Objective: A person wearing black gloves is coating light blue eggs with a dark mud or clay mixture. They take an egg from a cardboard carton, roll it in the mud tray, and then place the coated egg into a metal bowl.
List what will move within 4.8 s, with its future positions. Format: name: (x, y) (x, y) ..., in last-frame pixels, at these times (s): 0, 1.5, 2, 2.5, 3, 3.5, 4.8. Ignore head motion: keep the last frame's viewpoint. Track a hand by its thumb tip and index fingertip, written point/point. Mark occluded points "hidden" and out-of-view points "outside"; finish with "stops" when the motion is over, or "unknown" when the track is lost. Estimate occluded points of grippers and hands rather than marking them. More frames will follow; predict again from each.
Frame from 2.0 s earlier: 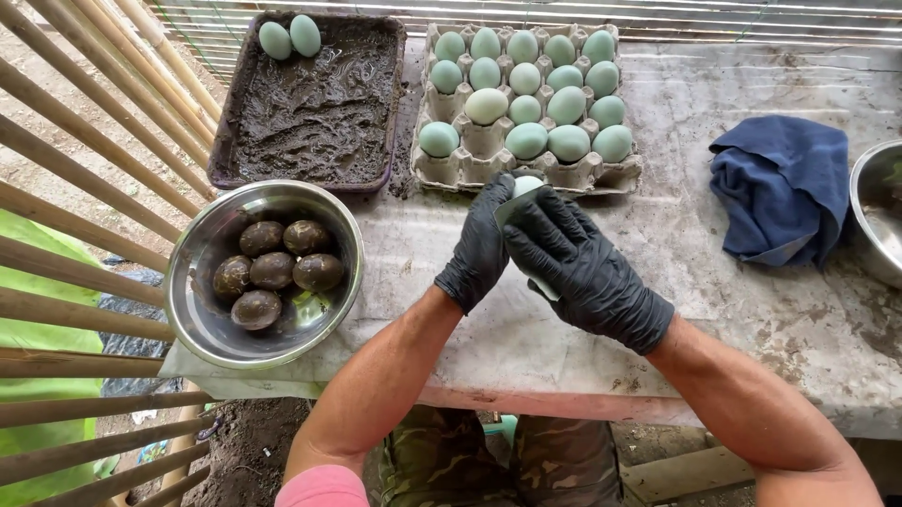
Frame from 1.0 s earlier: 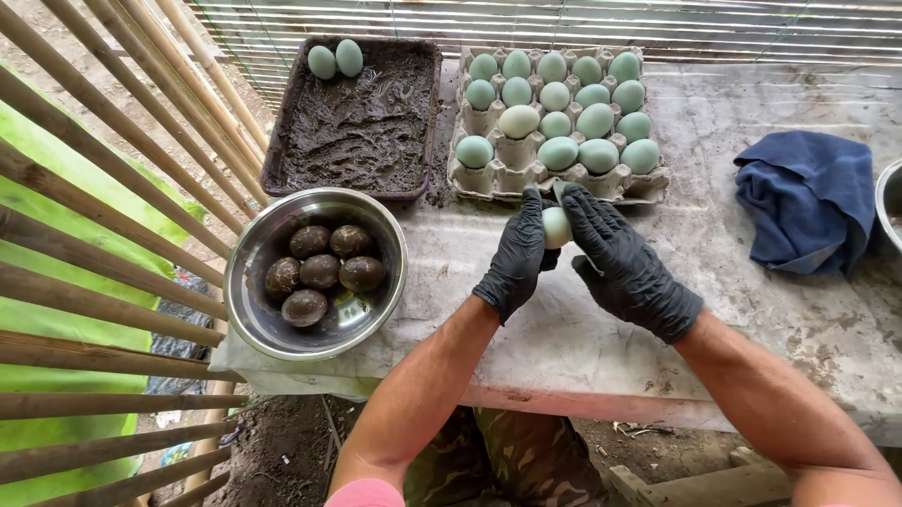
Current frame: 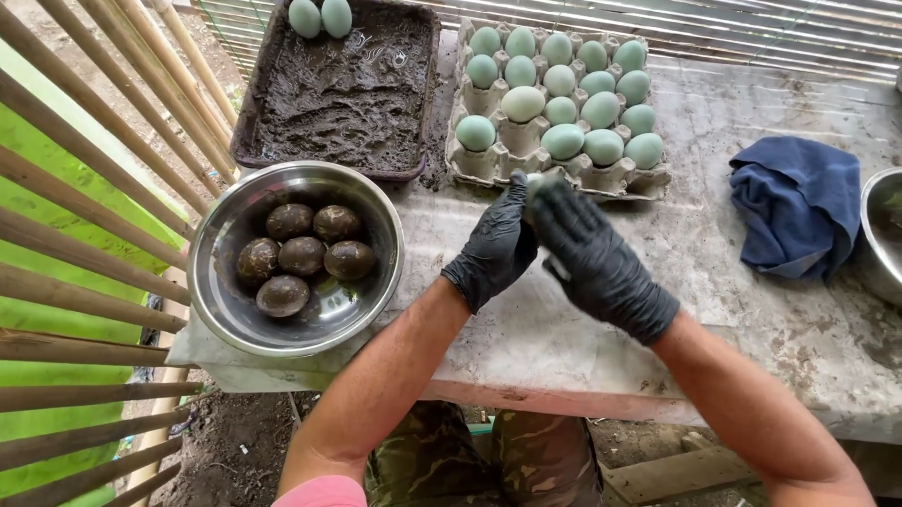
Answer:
pale blue egg: (533, 192) (553, 197) (537, 183) (553, 210) (542, 191) (545, 209) (541, 199)
thin gray-green scrub pad: (547, 183) (573, 169) (559, 192) (570, 176) stops
left hand: (534, 170)/(555, 179) (564, 208)/(551, 172) (558, 197)/(545, 154) (560, 206)/(551, 175) (550, 198)/(546, 174) (568, 220)/(559, 176) (547, 199)/(549, 173)
right hand: (539, 256)/(530, 203) (566, 242)/(575, 177) (559, 254)/(559, 198) (556, 237)/(566, 177) (553, 251)/(559, 193) (561, 247)/(554, 196) (561, 243)/(557, 191)

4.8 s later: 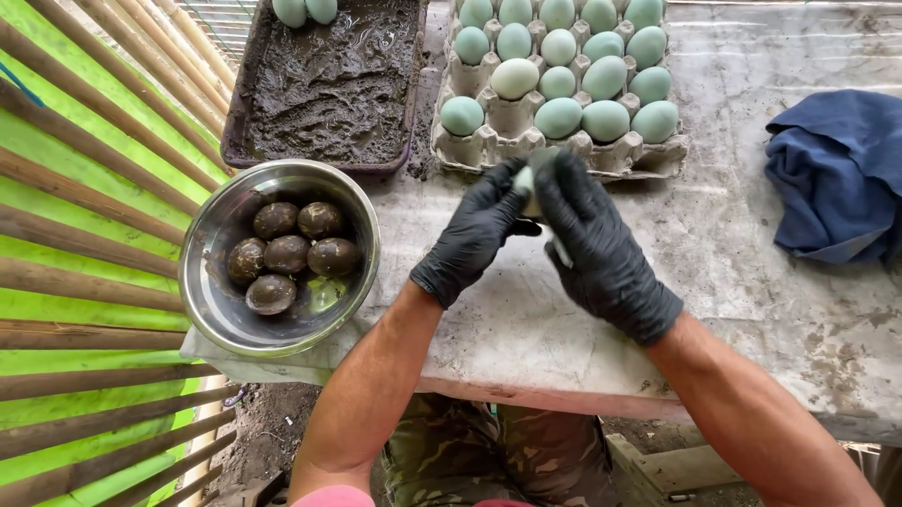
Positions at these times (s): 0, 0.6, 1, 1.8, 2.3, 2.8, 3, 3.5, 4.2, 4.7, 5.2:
pale blue egg: (526, 184) (524, 195) (545, 202) (532, 199) (496, 194) (508, 206) (498, 189) (507, 195) (517, 174) (535, 200) (525, 203)
thin gray-green scrub pad: (541, 165) (537, 161) (555, 152) (546, 151) (518, 185) (529, 166) (494, 205) (534, 171) (537, 172) (563, 142) (539, 165)
left hand: (530, 185)/(536, 155) (537, 192)/(542, 162) (537, 195)/(543, 165) (526, 181)/(538, 163) (488, 155)/(517, 174) (503, 173)/(517, 184) (500, 169)/(517, 181) (505, 165)/(525, 163) (511, 140)/(533, 146) (521, 150)/(543, 160) (505, 154)/(541, 173)
right hand: (543, 234)/(530, 179) (534, 233)/(525, 178) (540, 228)/(546, 160) (533, 227)/(528, 169) (513, 270)/(500, 211) (516, 257)/(506, 198) (502, 282)/(481, 230) (520, 255)/(512, 198) (527, 252)/(517, 194) (539, 232)/(546, 163) (538, 249)/(528, 184)

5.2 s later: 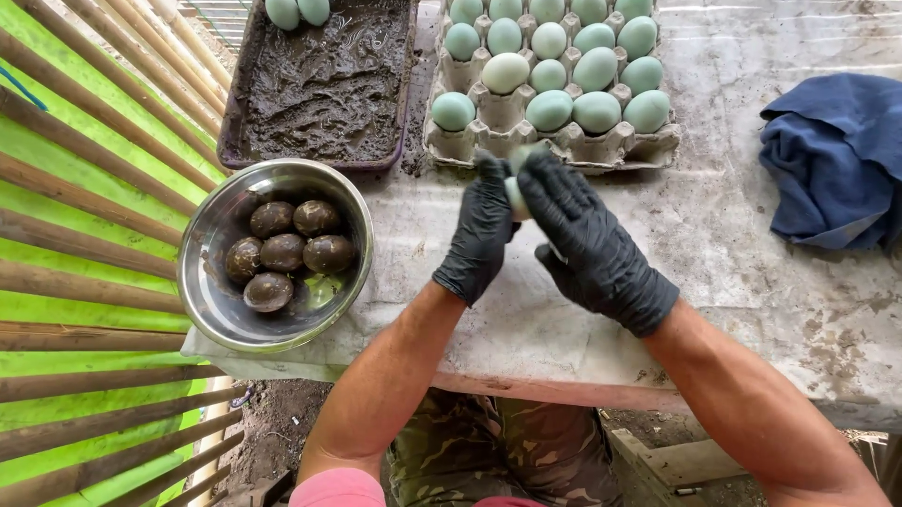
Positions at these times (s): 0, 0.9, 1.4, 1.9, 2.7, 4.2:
pale blue egg: (516, 197) (511, 188) (531, 199) (509, 161) (509, 167) (505, 159)
thin gray-green scrub pad: (526, 158) (530, 161) (538, 139) (508, 172) (510, 179) (497, 172)
left hand: (495, 149)/(532, 167) (505, 153)/(532, 181) (521, 156)/(542, 179) (495, 139)/(525, 151) (499, 136)/(533, 164) (500, 145)/(533, 148)
right hand: (527, 242)/(515, 177) (528, 241)/(513, 184) (530, 224)/(527, 160) (512, 249)/(495, 193) (517, 255)/(500, 201) (504, 228)/(480, 178)

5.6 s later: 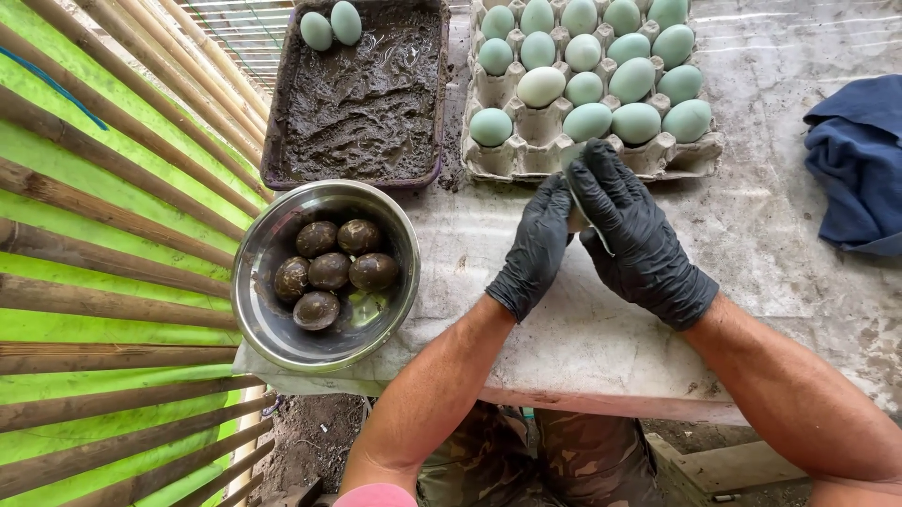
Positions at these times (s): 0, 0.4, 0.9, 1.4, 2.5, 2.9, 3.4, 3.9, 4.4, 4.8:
pale blue egg: (575, 215) (575, 216) (566, 211) hidden (551, 195) (555, 194) (546, 191) (537, 188) (558, 209) (562, 217)
thin gray-green scrub pad: (571, 166) (573, 161) (566, 176) (555, 181) (569, 171) (575, 155) (546, 181) (536, 228) (578, 175) (578, 165)
left hand: (578, 189)/(577, 169) (578, 177)/(581, 161) (562, 175)/(566, 163) (551, 162)/(581, 166) (535, 151)/(558, 165) (534, 159)/(562, 162) (551, 166)/(575, 170) (515, 160)/(558, 176) (547, 164)/(566, 175) (540, 166)/(564, 185)
right hand: (573, 228)/(563, 172) (571, 227)/(564, 169) (576, 235)/(563, 177) (558, 244)/(546, 188) (562, 254)/(551, 192) (566, 240)/(564, 173) (548, 259)/(544, 191) (554, 274)/(532, 217) (577, 243)/(573, 173) (572, 251)/(565, 188)

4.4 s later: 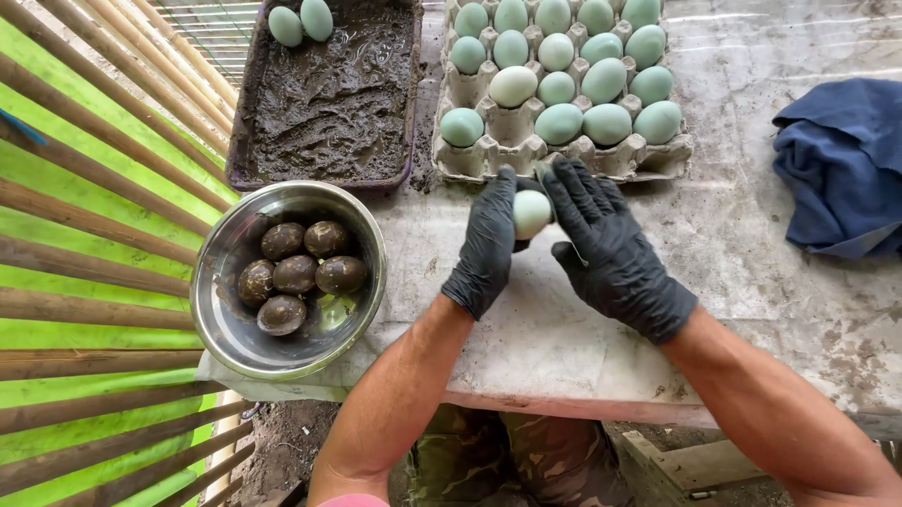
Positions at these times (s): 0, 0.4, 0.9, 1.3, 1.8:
pale blue egg: (528, 214) (533, 221) (535, 232) (523, 215) (510, 194)
thin gray-green scrub pad: (545, 180) (544, 171) (531, 183) (525, 193) (536, 190)
left hand: (516, 169)/(537, 179) (511, 170)/(536, 189) (518, 169)/(558, 191) (524, 170)/(554, 192) (476, 162)/(526, 181)
right hand: (547, 249)/(539, 179) (541, 257)/(530, 194) (531, 263)/(517, 205) (528, 272)/(513, 214) (547, 267)/(524, 216)

